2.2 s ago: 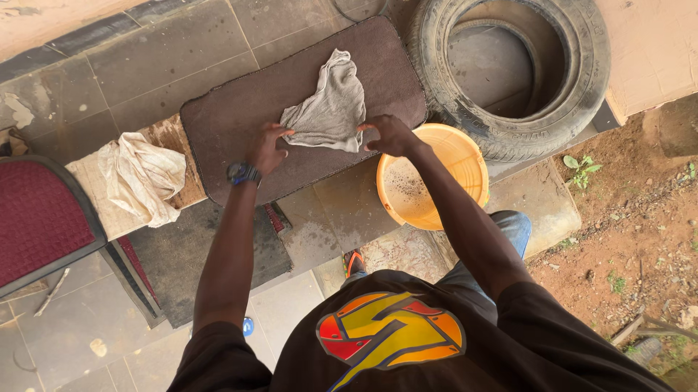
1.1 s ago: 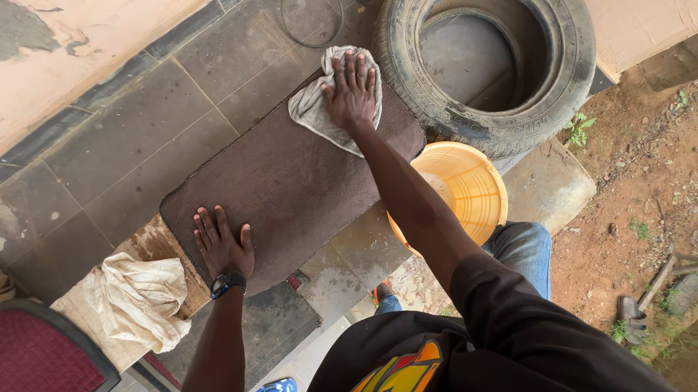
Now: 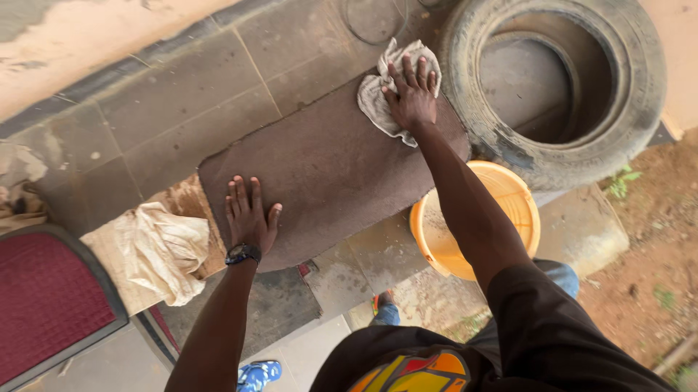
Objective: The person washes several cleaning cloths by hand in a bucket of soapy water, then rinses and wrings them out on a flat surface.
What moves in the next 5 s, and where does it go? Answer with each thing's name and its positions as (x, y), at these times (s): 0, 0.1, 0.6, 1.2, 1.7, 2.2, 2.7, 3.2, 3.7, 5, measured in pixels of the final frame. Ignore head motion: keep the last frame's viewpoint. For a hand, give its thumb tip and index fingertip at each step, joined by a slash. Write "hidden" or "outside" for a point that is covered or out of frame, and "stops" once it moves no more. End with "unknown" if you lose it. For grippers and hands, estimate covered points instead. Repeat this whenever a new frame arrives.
small grey cleaning cloth: (396, 94) (396, 99) (369, 95) (237, 155) (235, 164) (268, 199) (299, 196) (311, 182) (400, 112) (398, 101)
left hand: (277, 205)/(251, 180) (273, 215)/(250, 185) (261, 205)/(219, 183) (245, 204)/(201, 186) (240, 209)/(199, 191) (222, 221)/(210, 190) (226, 221)/(216, 192) (227, 218)/(219, 190) (224, 223)/(218, 193) (222, 221)/(214, 191)
right hand: (384, 88)/(390, 62) (384, 95)/(390, 69) (342, 118)/(339, 92) (224, 187)/(206, 171) (228, 187)/(200, 177) (288, 232)/(258, 223) (279, 240)/(265, 211) (307, 188)/(308, 160) (406, 100)/(435, 79) (398, 69)/(424, 41)

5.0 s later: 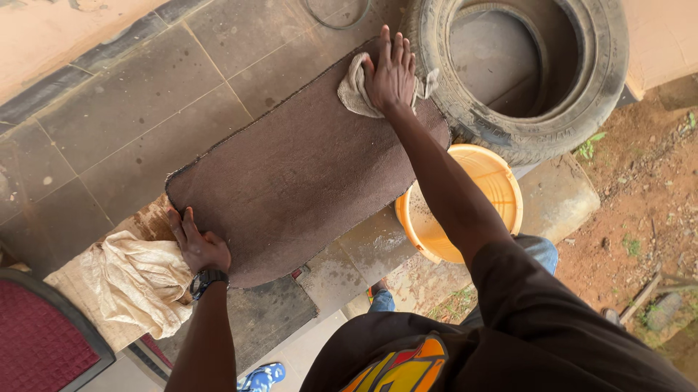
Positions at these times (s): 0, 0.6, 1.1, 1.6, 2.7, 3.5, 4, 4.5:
small grey cleaning cloth: (369, 87) (357, 96) (375, 80) (320, 172) (313, 142) (255, 157) (230, 180) (232, 190)
left hand: (199, 237)/(185, 207) (200, 238)/(185, 207) (204, 243)/(189, 214) (207, 237)/(195, 210) (216, 228)/(189, 211) (215, 224)/(181, 211) (211, 223)/(178, 211) (205, 230)/(171, 218)
right hand: (365, 52)/(388, 20) (355, 70)/(359, 71) (343, 70)/(353, 64) (277, 180)/(288, 161) (266, 151)/(268, 151) (199, 165)/(196, 165) (193, 209)/(184, 203) (209, 220)/(198, 211)

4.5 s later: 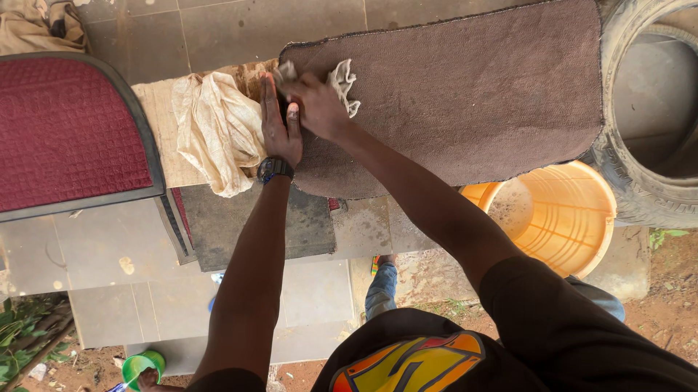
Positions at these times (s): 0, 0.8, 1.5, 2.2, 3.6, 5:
small grey cleaning cloth: (332, 85) (369, 120) (499, 111) (536, 65) (545, 181) (583, 154)
brown floor mat: (442, 103) (442, 103) (442, 103) (442, 103) (438, 108) (415, 98)
left hand: (293, 106)/(267, 75) (298, 98)/(290, 88) (297, 98)/(291, 88) (306, 102)/(294, 90) (312, 102)/(284, 77) (287, 32)/(274, 20)
right hand: (294, 101)/(289, 86) (310, 146)/(329, 131) (496, 110)/(496, 119) (502, 72)/(520, 56) (570, 147)/(598, 137) (609, 110)/(610, 117)

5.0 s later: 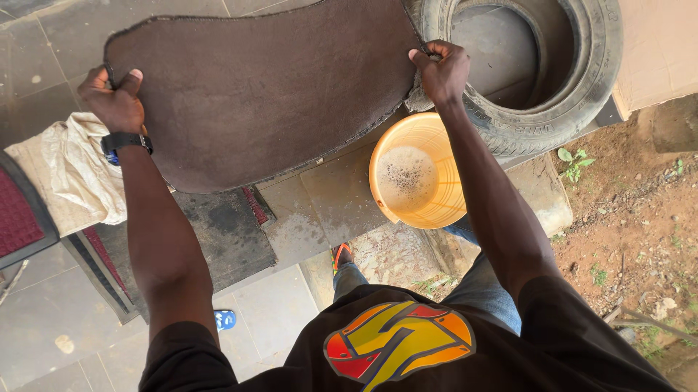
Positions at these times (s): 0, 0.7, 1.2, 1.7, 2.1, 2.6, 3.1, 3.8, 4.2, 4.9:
small grey cleaning cloth: (418, 96) (425, 87) (403, 74) (410, 62) (403, 48) (399, 48) (314, 123) (316, 94) (302, 143) (252, 142)
brown floor mat: (262, 93) (281, 76) (270, 76) (282, 61) (275, 64) (280, 71) stops
left hand: (139, 75)/(121, 67) (175, 116)/(149, 93) (167, 103)/(118, 98) (167, 88)/(138, 82) (168, 106)/(137, 95) (168, 107)/(141, 86) (167, 108)/(141, 81) (172, 115)/(145, 88) (172, 117)/(145, 89) (176, 119)/(148, 93)
right hand: (416, 54)/(420, 60) (449, 28)/(456, 46) (398, 44)/(414, 50) (423, 30)/(433, 22) (405, 22)/(420, 30) (395, 51)/(405, 67) (304, 111)/(320, 122) (312, 103)/(327, 106) (305, 112)/(313, 128) (242, 155)/(247, 150)

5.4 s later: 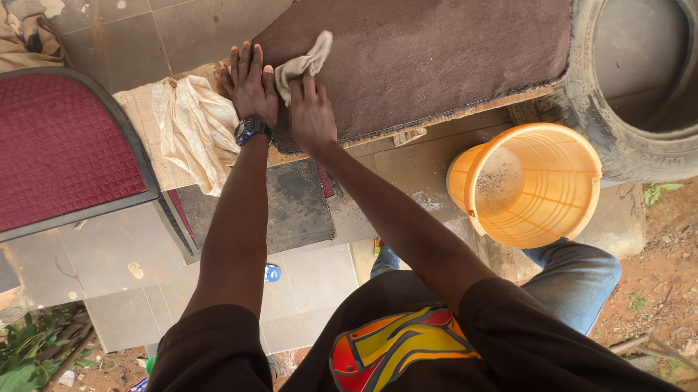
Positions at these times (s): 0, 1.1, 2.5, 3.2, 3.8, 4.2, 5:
small grey cleaning cloth: (302, 65) (291, 109) (391, 122) (519, 50) (549, 101) (559, 74) (548, 85)
brown floor mat: (414, 60) (414, 60) (414, 60) (414, 60) (414, 60) (418, 48) (404, 40)
left hand: (267, 66)/(255, 44) (282, 72)/(260, 46) (296, 79)/(258, 35) (295, 76)/(256, 33) (300, 71)/(243, 26) (301, 64)/(239, 21) outside
right hand: (288, 102)/(298, 79) (275, 148)/(282, 136) (412, 134)/(380, 119) (521, 83)/(524, 46) (577, 88)/(555, 102) (575, 52)/(566, 61) (554, 60)/(553, 70)

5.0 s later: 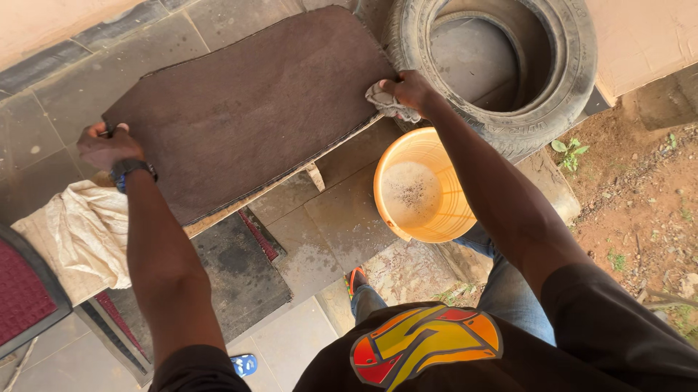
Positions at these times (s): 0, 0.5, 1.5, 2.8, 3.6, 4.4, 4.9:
small grey cleaning cloth: (389, 101) (407, 88) (373, 80) (303, 151) (268, 171) (191, 174) (166, 219)
brown floor mat: (253, 111) (261, 123) (251, 114) stops
left hand: (124, 128)/(110, 129) (139, 159)/(109, 148) (164, 163)/(145, 149) (157, 165)/(137, 151) (157, 165)/(140, 150) (158, 155)/(147, 143) (174, 157)/(142, 141)
right hand: (380, 83)/(388, 89) (413, 68)/(422, 66) (378, 82)/(383, 75) (311, 158)/(303, 149) (297, 182)/(278, 169) (216, 185)/(186, 159) (181, 228)/(163, 226)

